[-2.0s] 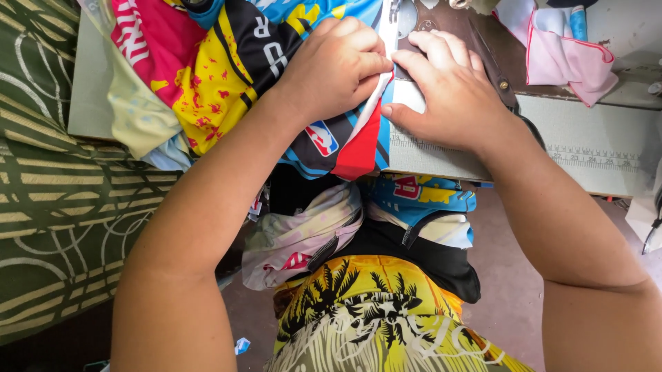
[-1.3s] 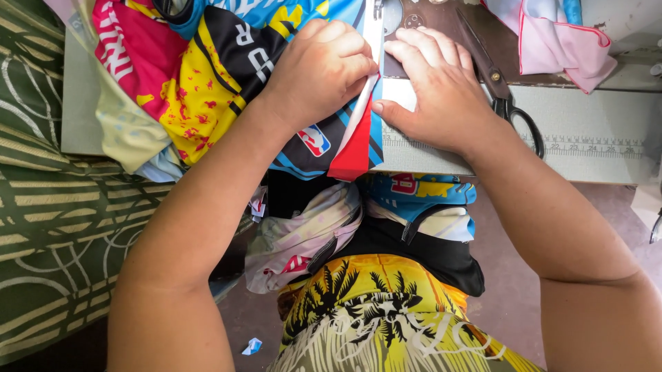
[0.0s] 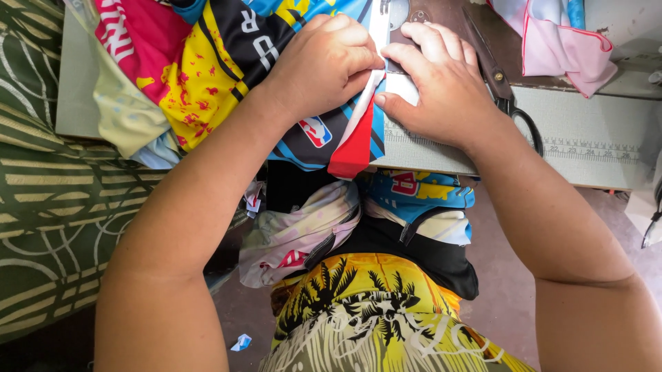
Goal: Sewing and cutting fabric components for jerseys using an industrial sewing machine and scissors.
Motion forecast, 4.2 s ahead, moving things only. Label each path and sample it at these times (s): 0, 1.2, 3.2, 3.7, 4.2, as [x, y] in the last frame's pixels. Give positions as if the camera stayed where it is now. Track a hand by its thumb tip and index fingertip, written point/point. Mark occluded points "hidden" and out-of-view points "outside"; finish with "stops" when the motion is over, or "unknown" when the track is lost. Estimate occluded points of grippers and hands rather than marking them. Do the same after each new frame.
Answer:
blue, yellow and pink NBA jersey: [220, 68] [229, 64] [232, 71] [231, 81] [230, 89]
red and white fabric strip: [365, 101] [427, 93] [483, 38] [483, 38] [468, 88]
left hand: [373, 66]/[378, 67] [334, 122]/[333, 80] unknown
right hand: [381, 99]/[385, 53] [457, 52]/[455, 58] [250, 42]/outside unknown

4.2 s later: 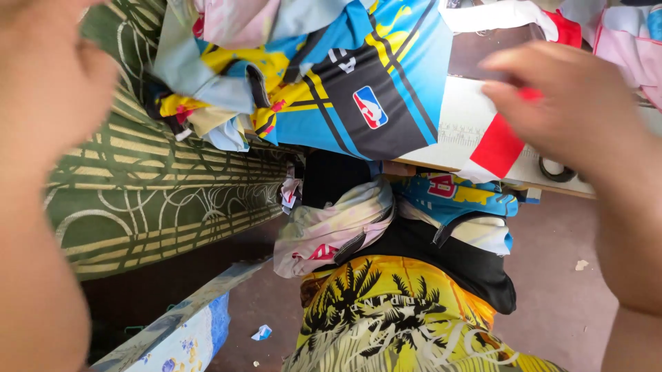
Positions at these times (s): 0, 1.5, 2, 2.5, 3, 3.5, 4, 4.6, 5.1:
blue, yellow and pink NBA jersey: [305, 72] [315, 72] [311, 75] [307, 74] [317, 76] [325, 67] [319, 56] [310, 42] [316, 40]
red and white fabric strip: [538, 88] [554, 86] stops
black-handled scissors: [556, 167] [650, 203] [393, 159] [372, 149] [540, 134] [597, 120] [661, 104] stops
left hand: [94, 46]/[109, 2] [279, 85]/[303, 53] [286, 109]/[304, 69] [281, 117]/[305, 92] [309, 65]/[319, 31] outside unknown
right hand: [490, 84]/[490, 69] [589, 270]/[590, 229] [447, 202]/[411, 170] [411, 184]/[379, 149] [558, 184]/[558, 127] unknown

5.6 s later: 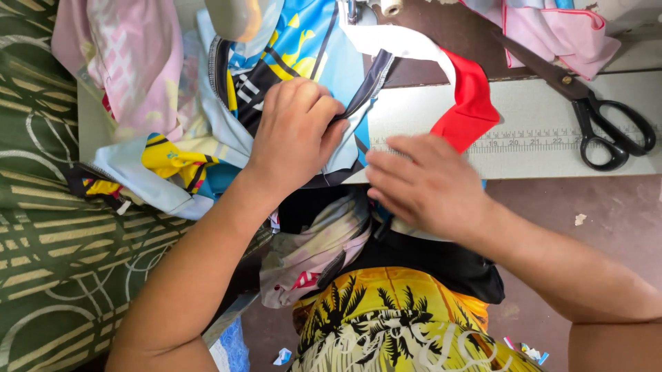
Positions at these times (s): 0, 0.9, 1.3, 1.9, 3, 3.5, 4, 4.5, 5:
blue, yellow and pink NBA jersey: [222, 103] [224, 107] [229, 105] [234, 106] [216, 120] [209, 103] [190, 91] [194, 80] [191, 92]
red and white fabric strip: [469, 83] [469, 83] [469, 83] [469, 83] [469, 83] [457, 96] [395, 64] [348, 126] [339, 112]
left hand: [344, 121]/[336, 115] [346, 121]/[339, 114] [341, 122]/[334, 114] [352, 114]/[342, 103] [366, 146]/[364, 98] [366, 151]/[366, 96] [365, 155]/[367, 99] [340, 89]/[341, 60] [319, 95]/[340, 71]
right hand: [375, 199]/[372, 183] [486, 291]/[492, 293] [415, 249]/[410, 221] [371, 206]/[368, 167] [366, 206]/[367, 177] [461, 97]/[468, 83] [423, 93]/[426, 79] [350, 193]/[357, 183] [371, 104]/[359, 76]

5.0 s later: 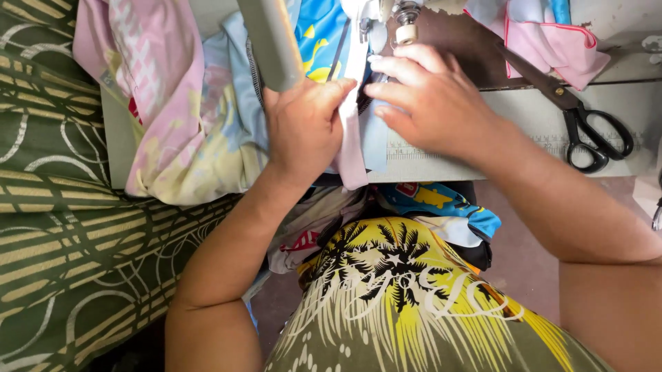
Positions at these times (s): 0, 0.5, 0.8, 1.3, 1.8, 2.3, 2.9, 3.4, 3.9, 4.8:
red and white fabric strip: [352, 119] [349, 130] [354, 121] [353, 121] [358, 120] [359, 114] [358, 106] [358, 106] [359, 108] [364, 103]
left hand: [333, 104]/[353, 82] [326, 111]/[347, 96] [338, 111]/[352, 99] [334, 116]/[351, 101] [339, 124]/[357, 105] [339, 128]/[358, 104] [339, 128]/[357, 105] [339, 127]/[357, 103] [340, 122]/[359, 103] [361, 112]/[370, 105]
right hand: [381, 112]/[370, 85] [384, 149]/[390, 125] [380, 189]/[381, 164] [382, 184]/[377, 156] [386, 185]/[380, 159] [389, 181]/[380, 150] [377, 121]/[374, 62] [375, 119]/[372, 75] [376, 118]/[375, 79] [379, 112]/[376, 66]

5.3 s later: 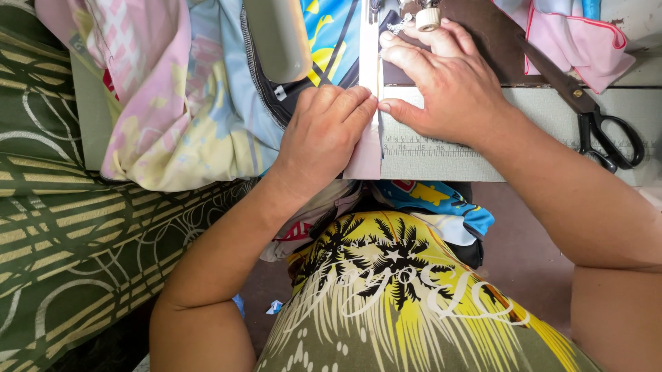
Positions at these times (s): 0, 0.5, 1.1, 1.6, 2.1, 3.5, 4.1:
left hand: [365, 112]/[375, 98] [363, 107]/[373, 99] [361, 108]/[373, 100] [361, 108]/[369, 100] [361, 110]/[366, 101] [361, 83]/[365, 76] [366, 73]/[365, 66]
right hand: [383, 106]/[388, 50] [382, 105]/[384, 54] [381, 102]/[380, 69] [385, 96]/[381, 70] [381, 99]/[379, 69] [383, 82]/[378, 47] [385, 77]/[380, 27]

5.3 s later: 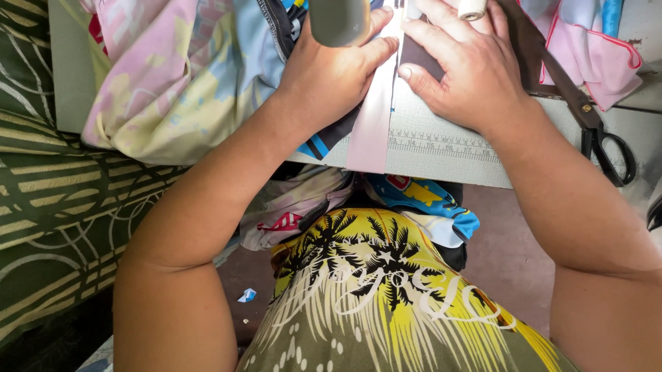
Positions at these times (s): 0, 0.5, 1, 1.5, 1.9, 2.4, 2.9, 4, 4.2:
left hand: [383, 52]/[390, 39] [380, 49]/[392, 34] [382, 49]/[389, 37] [385, 50]/[393, 37] [388, 46]/[391, 33] [387, 42]/[394, 23] [382, 44]/[397, 22] [383, 57]/[387, 57] [387, 69]/[391, 62]
right hand: [404, 70]/[405, 28] [397, 89]/[402, 59] [397, 87]/[399, 60] [396, 87]/[399, 60] [395, 83]/[399, 53] [397, 88]/[403, 49] [412, 95]/[396, 85] stops

